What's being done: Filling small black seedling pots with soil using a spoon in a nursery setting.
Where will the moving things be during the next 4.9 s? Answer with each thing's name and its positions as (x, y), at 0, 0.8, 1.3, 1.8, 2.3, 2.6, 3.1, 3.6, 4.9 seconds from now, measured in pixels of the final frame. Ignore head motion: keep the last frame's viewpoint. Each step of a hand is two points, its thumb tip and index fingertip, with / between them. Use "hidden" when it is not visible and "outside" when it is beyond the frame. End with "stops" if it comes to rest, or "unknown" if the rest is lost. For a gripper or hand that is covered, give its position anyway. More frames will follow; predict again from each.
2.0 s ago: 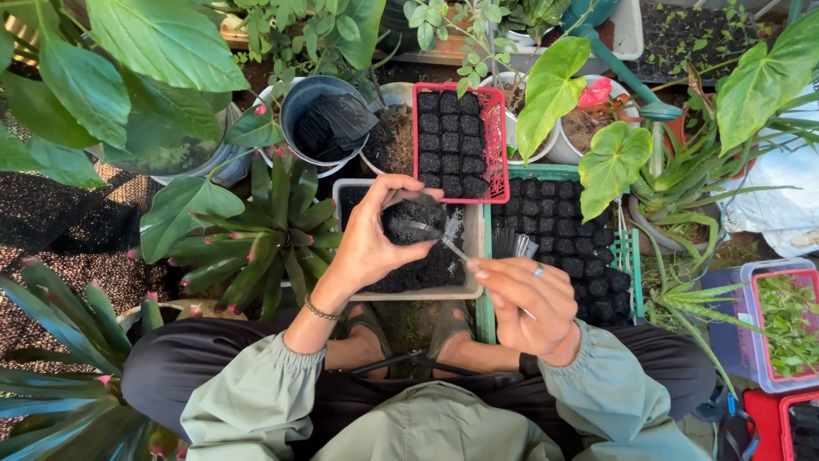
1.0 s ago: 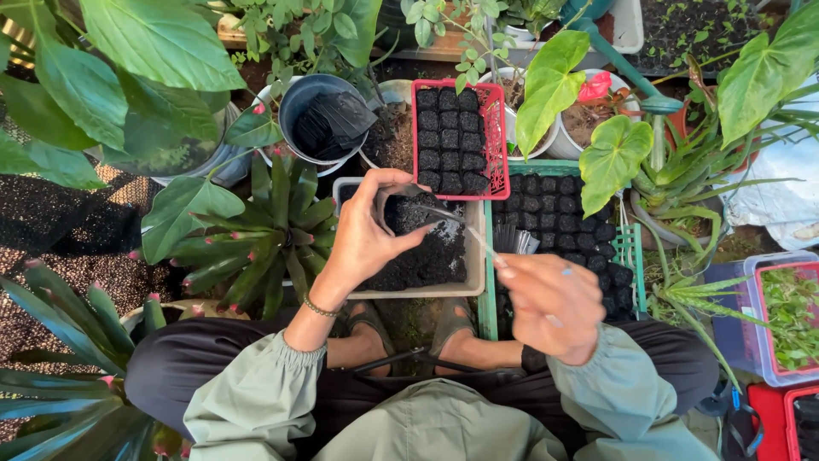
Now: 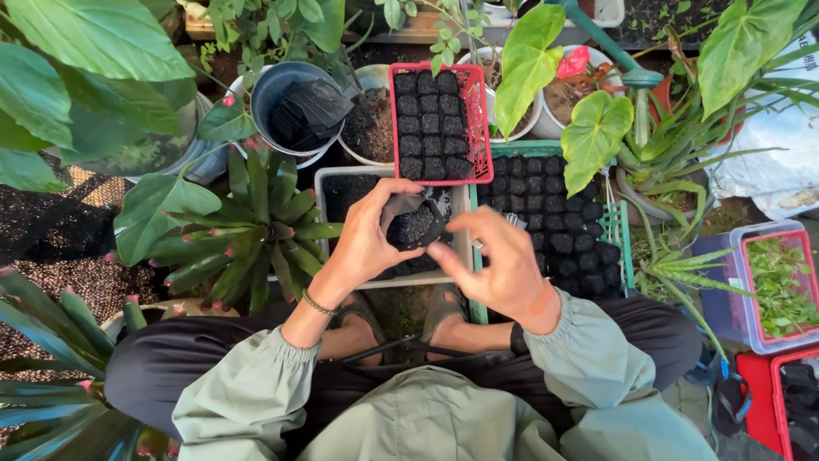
small black seedling bag with soil: (413, 223) (431, 254) (425, 242) (411, 218) (405, 215) (407, 221) (404, 220) (404, 220) (395, 214)
metal spoon: hidden hidden hidden (521, 241) (501, 237) (451, 240) (450, 238) (459, 234) (447, 247)
left hand: (426, 248)/(419, 184) (444, 273)/(446, 225) (439, 264)/(440, 210) (431, 246)/(418, 187) (428, 235)/(408, 185) (431, 239)/(415, 188) (431, 238)/(412, 184) (428, 237)/(411, 184) (419, 229)/(408, 176)
right hand: (434, 250)/(446, 224) (438, 241)/(429, 236) (451, 231)/(447, 226) (521, 231)/(493, 207) (528, 256)/(515, 254) (470, 257)/(457, 255) (462, 257)/(450, 251) (477, 254)/(462, 248) (466, 271)/(450, 265)

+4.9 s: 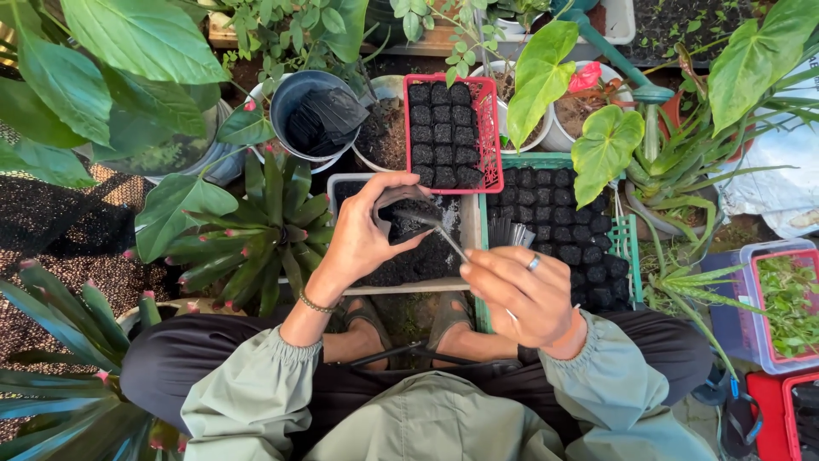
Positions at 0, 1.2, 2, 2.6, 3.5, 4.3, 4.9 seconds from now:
small black seedling bag with soil: (406, 216) (401, 219) (403, 220) (405, 214) (395, 211) (380, 201) (348, 206)
metal spoon: (457, 248) (447, 252) (452, 243) (454, 239) (451, 249) (514, 190) (446, 233)
left hand: (429, 232)/(419, 179) (430, 241)/(422, 184) (430, 239)/(408, 187) (430, 239)/(411, 185) (424, 235)/(403, 181) (418, 218)/(383, 162) (382, 216)/(357, 178)
right hand: (475, 273)/(460, 267) (476, 271)/(456, 265) (476, 270)/(457, 261) (469, 262)/(454, 255) (478, 278)/(460, 269) (575, 202)/(543, 193) (450, 226)/(445, 229)

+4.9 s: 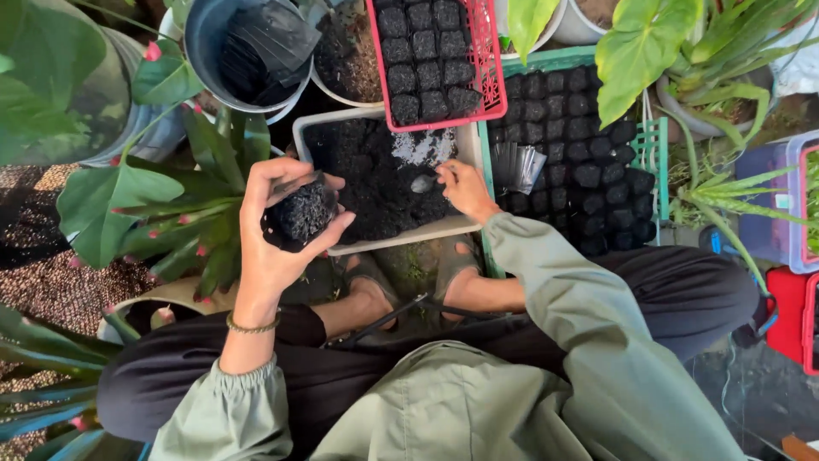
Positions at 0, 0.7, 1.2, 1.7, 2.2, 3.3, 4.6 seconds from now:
small black seedling bag with soil: (301, 213) (291, 204) (289, 206) (294, 230) (362, 215) (363, 222) (355, 230)
metal spoon: (439, 178) (433, 191) (424, 177) (439, 152) (508, 214) (410, 286) (422, 288)
left hand: (350, 216)/(305, 172) (335, 204)/(296, 150) (338, 210)/(293, 157) (350, 243)/(297, 187) (388, 249)/(361, 174) (398, 247)/(368, 175) (391, 243)/(356, 174)
right hand: (443, 169)/(437, 172) (435, 181)/(428, 187) (436, 165)/(427, 171) (485, 134)/(462, 136) (583, 204)/(538, 199) (449, 323)/(426, 312) (456, 322)/(424, 317)

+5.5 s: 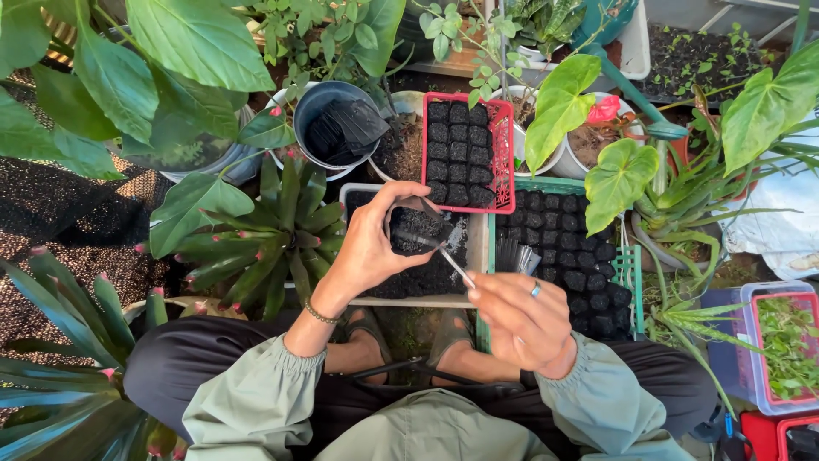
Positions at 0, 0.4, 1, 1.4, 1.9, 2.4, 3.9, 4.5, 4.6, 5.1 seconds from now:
small black seedling bag with soil: (415, 227) (418, 230) (416, 231) (412, 231) (417, 226) (414, 229) (434, 244) (450, 268) stops
metal spoon: (457, 268) (472, 252) (470, 256) (470, 259) (464, 251) (472, 257) hidden hidden hidden hidden
left hand: (438, 248)/(428, 189) (443, 248)/(434, 193) (442, 253)/(431, 195) (441, 248)/(427, 193) (443, 255)/(434, 190) (435, 252)/(430, 194) (445, 266)/(439, 215) (461, 288)/(465, 244) (463, 292)/(466, 253) (453, 296)/(468, 256)
right hand: (487, 298)/(468, 289) (492, 285)/(479, 273) (488, 283)/(475, 274) (489, 289)/(473, 277) (489, 276)/(470, 266) (493, 283)/(481, 273) (435, 277)/(431, 248) (458, 263)/(460, 233) (457, 266)/(454, 243) (462, 261)/(454, 245)

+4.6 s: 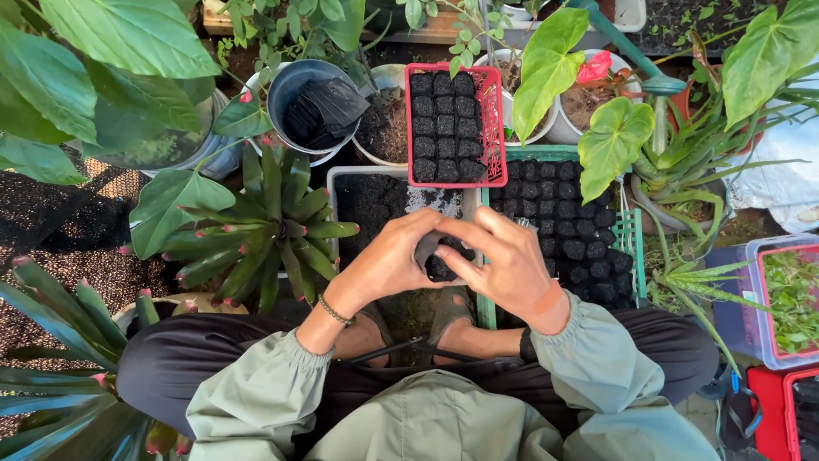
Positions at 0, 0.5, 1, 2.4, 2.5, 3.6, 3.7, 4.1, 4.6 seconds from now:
small black seedling bag with soil: (439, 257) (439, 255) (433, 248) (407, 222) (403, 220) (391, 208) (382, 203) (365, 202) (349, 221)
metal spoon: hidden hidden hidden (443, 247) (442, 259) (457, 243) (494, 230) (467, 205) (448, 226)
left hand: (451, 274)/(451, 234) (442, 279)/(454, 237) (441, 269)/(448, 222) (433, 241)/(417, 186) (427, 239)/(413, 182) (424, 229)/(397, 176) (416, 216)/(388, 165) (400, 218)/(375, 164) (378, 237)/(361, 188)
right hand: (441, 249)/(436, 225) (446, 243)/(437, 228) (448, 232)/(444, 228) (457, 275)/(449, 264) (453, 287)/(447, 277) (480, 284)/(468, 271) (523, 270)/(509, 253) (488, 190)/(475, 192) (456, 215)/(450, 219)

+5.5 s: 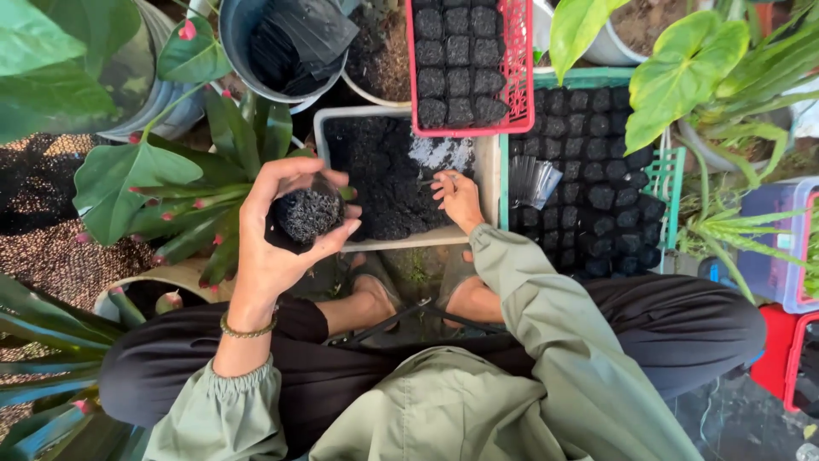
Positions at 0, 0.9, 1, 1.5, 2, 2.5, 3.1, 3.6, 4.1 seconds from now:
small black seedling bag with soil: (307, 215) (298, 235) (326, 236) (414, 238) (415, 236) (412, 238) (404, 247) (397, 245) (405, 249)
metal spoon: (438, 187) (460, 159) (482, 160) (585, 230) (478, 290) (470, 309) (465, 314) (479, 325) (490, 314)
left hand: (354, 228)/(319, 164) (356, 261)/(311, 190) (378, 269)/(339, 198) (442, 273)/(426, 206) (444, 267)/(429, 200) (444, 263)/(425, 201) (425, 277)/(412, 212) (431, 275)/(408, 212) (435, 270)/(413, 216)
right hand: (443, 175)/(435, 178) (494, 141)/(475, 142) (531, 143)/(505, 144) (685, 225)/(625, 217) (502, 313)/(482, 302) (490, 342)/(477, 334) (490, 359)/(484, 349) (503, 364)/(501, 363) (501, 355)/(499, 346)

